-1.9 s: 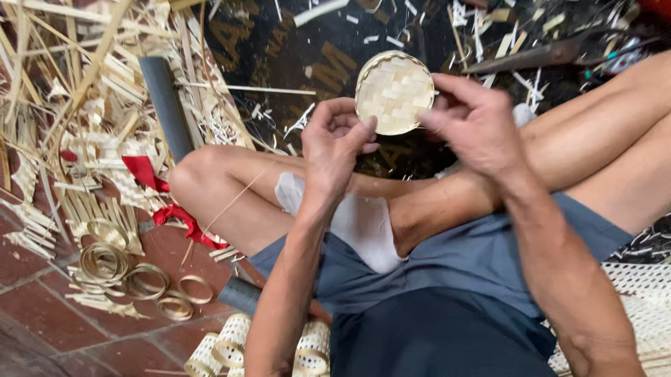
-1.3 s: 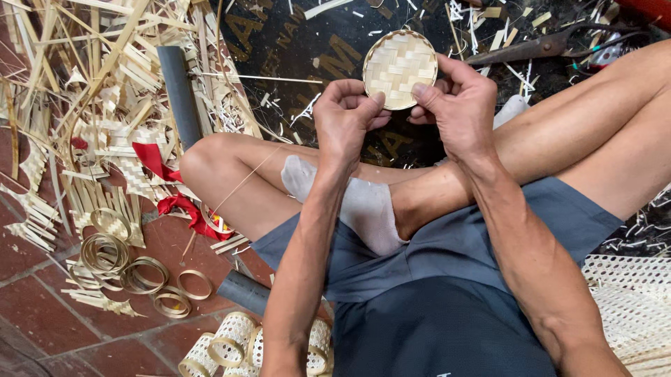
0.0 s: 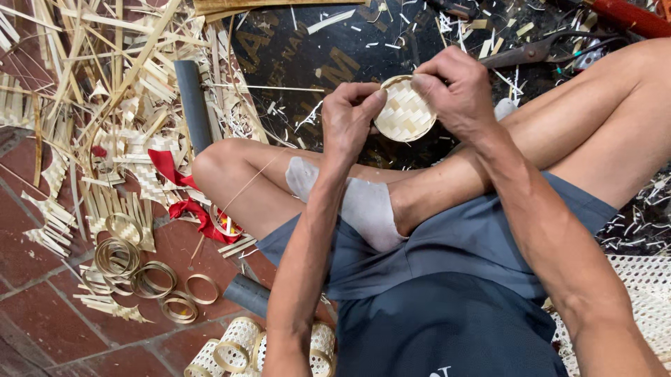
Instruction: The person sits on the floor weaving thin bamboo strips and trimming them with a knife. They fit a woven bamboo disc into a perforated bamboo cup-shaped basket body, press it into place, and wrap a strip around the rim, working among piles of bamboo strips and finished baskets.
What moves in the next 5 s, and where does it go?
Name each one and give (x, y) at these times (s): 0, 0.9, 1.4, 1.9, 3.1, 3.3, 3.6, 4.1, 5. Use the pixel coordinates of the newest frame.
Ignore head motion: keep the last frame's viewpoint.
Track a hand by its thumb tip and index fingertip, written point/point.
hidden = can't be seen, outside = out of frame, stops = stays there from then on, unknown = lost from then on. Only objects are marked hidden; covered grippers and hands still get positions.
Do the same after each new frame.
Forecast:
perforated bamboo basket with woven base: (404, 109) (409, 104) (376, 154) (366, 173) (384, 236) (394, 246) (396, 108) (395, 137) (407, 96)
left hand: (381, 95)/(374, 90) (388, 125)/(371, 105) (394, 168)/(350, 112) (393, 189)/(346, 131) (374, 287)/(356, 189) (361, 283)/(369, 197) (362, 121)/(358, 97) (378, 115)/(373, 110) (296, 82)/(296, 80)
right hand: (421, 76)/(423, 75) (435, 111)/(448, 83) (431, 134)/(420, 126) (414, 174)/(419, 171) (459, 159)/(442, 151) (427, 204)/(412, 189) (423, 99)/(426, 92) (417, 125)/(421, 121) (470, 78)/(470, 71)

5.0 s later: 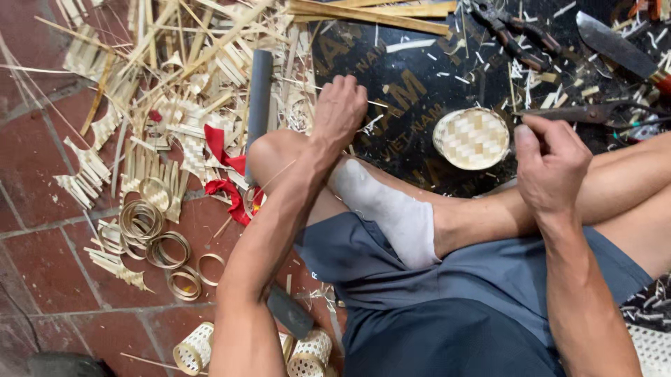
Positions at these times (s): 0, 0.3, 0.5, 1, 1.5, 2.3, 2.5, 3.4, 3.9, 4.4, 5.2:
thin bamboo rim strip: hidden hidden (282, 10) (399, 64) (432, 122) (436, 157) (435, 174) (421, 181) (294, 140) (439, 173) (431, 188)
dark cutting pliers: (514, 34) (514, 34) (514, 34) (512, 20) (481, 151) (466, 182) (465, 212) (454, 196) (485, 191) (481, 192) (459, 204)
left hand: (356, 99)/(356, 96) (313, 52)/(300, 51) (292, 36)/(292, 28) (381, 86)/(388, 73) (419, 134)/(429, 118) (428, 167)/(434, 155) (425, 182)/(429, 173) (404, 185)/(399, 182) (283, 135)/(293, 112) (427, 182)/(439, 168) (429, 194)/(427, 187)
right hand: (526, 132)/(528, 126) (527, 129)/(527, 124) (567, 64)/(571, 59) (500, 59)/(499, 50) (476, 180)/(480, 144) (460, 203)/(460, 202) (466, 224)/(456, 229) (459, 222)/(466, 212) (479, 205)/(488, 193) (473, 214)/(498, 193) (456, 223)/(479, 217)

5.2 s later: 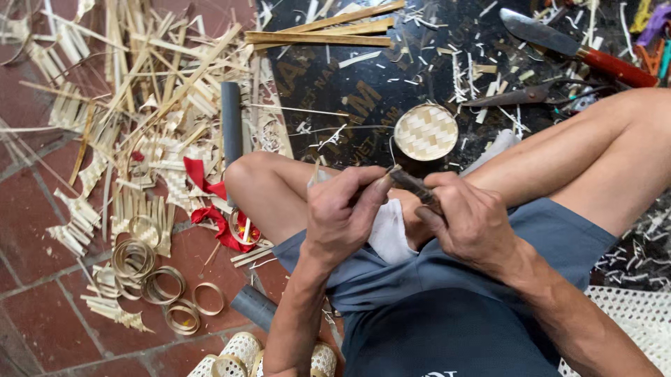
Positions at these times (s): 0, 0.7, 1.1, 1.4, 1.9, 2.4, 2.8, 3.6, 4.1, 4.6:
perforated bamboo basket with woven base: (426, 133) (426, 133) (426, 133) (426, 133) (426, 133) (424, 145) (431, 145) (384, 141) (426, 135) (426, 135)
thin bamboo rim strip: (386, 176) (290, 176) (305, 169) (441, 164) (451, 191) (538, 140) (579, 106) (533, 140) (520, 172) (454, 160)
dark cutting pliers: (415, 187) (453, 103) (463, 53) (485, 60) stops
left hand: (385, 182)/(383, 176) (289, 204)/(288, 194) (163, 220)/(192, 218) (289, 163)/(307, 168) (362, 196)/(369, 195) (402, 146)/(392, 133) (393, 138)/(401, 134) (391, 118)/(389, 114) (367, 137)/(376, 116) (347, 191)/(355, 182)
right hand: (421, 208)/(440, 199) (449, 122)/(468, 117) (462, 60)/(467, 57) (550, 138)/(525, 131) (523, 206)/(507, 191) (635, 163)/(619, 154) (631, 146)/(611, 145) (660, 148)/(637, 158) (624, 146)/(601, 160) (553, 137)/(531, 136)

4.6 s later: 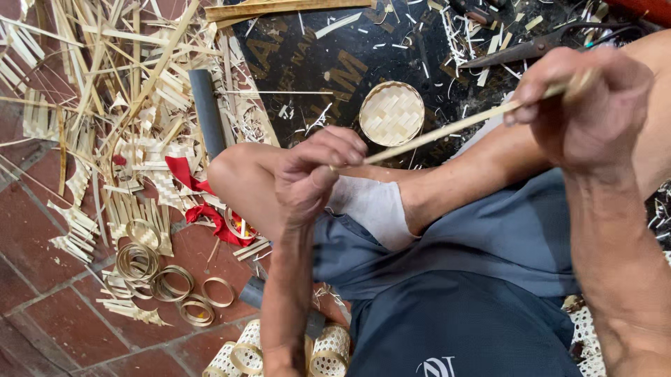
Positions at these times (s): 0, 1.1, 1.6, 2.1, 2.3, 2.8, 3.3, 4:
perforated bamboo basket with woven base: (391, 114) (391, 114) (391, 114) (391, 114) (391, 114) (410, 103) (409, 101) (415, 99)
thin bamboo rim strip: (451, 129) (461, 83) (520, 107) (459, 144) (452, 132) (406, 76) (405, 77) (412, 82)
left hand: (332, 176)/(339, 165) (390, 171)/(403, 154) (396, 145)/(398, 128) (337, 144)/(343, 128) (349, 150)/(358, 145) (389, 152)/(398, 136) (396, 145)/(402, 135) (398, 152)/(402, 143)
right hand: (570, 88)/(542, 89) (464, 152)/(456, 139) outside/(630, 117) (589, 107)/(557, 120) (558, 113)/(532, 118) (437, 152)/(430, 139) (425, 156)/(426, 143) (416, 142)/(415, 135)

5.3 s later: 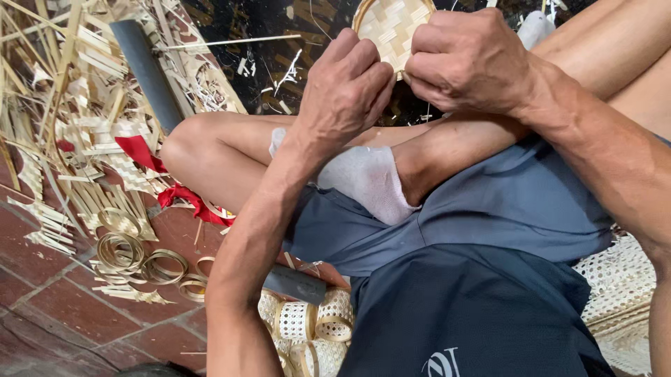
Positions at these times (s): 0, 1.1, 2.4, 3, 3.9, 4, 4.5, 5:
perforated bamboo basket with woven base: (393, 31) (393, 34) (395, 36) (406, 34) (403, 23) (401, 22) (389, 6) (381, 35)
thin bamboo rim strip: (362, 8) outside outside outside outside outside hidden hidden
left hand: (391, 78)/(383, 78) (379, 83)/(390, 72) (384, 89)/(402, 75) (387, 85)/(411, 74) (384, 66)/(361, 48) (384, 64)/(359, 47) (355, 19)/(350, 25) (333, 46)/(327, 25)
right hand: (412, 74)/(430, 73) (415, 77)/(421, 69) (411, 83)/(413, 71) (417, 76)/outside (410, 75)/(424, 64) (408, 74)/(425, 64) outside outside

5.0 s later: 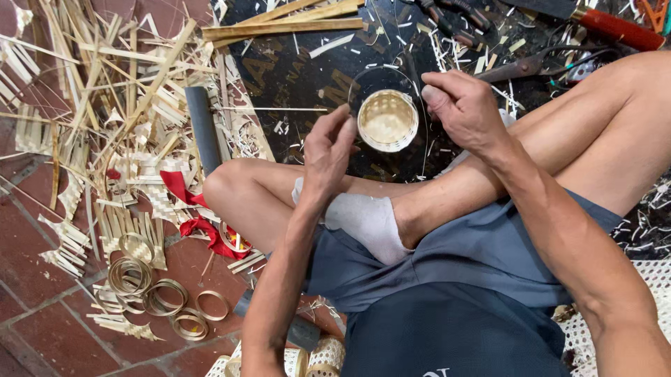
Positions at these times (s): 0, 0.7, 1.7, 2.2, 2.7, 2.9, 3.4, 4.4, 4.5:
perforated bamboo basket with woven base: (388, 120) (397, 124) (390, 125) (394, 118) (400, 112) (402, 109) (413, 103) (418, 83) (416, 84)
left hand: (351, 125)/(347, 109) (374, 136)/(364, 111) (369, 101)/(375, 89) (382, 93)/(372, 97) (378, 103)/(371, 108) (381, 107)/(373, 112) (376, 102)/(377, 103) (389, 83)/(385, 94) (387, 81)/(382, 93)
right hand: (427, 95)/(423, 82) (417, 119)/(421, 106) (407, 95)/(401, 86) (391, 96)/(388, 91) (422, 91)/(425, 89) (426, 83)/(428, 85) (426, 10)/(421, 6) (508, 45)/outside (528, 70)/(549, 3)

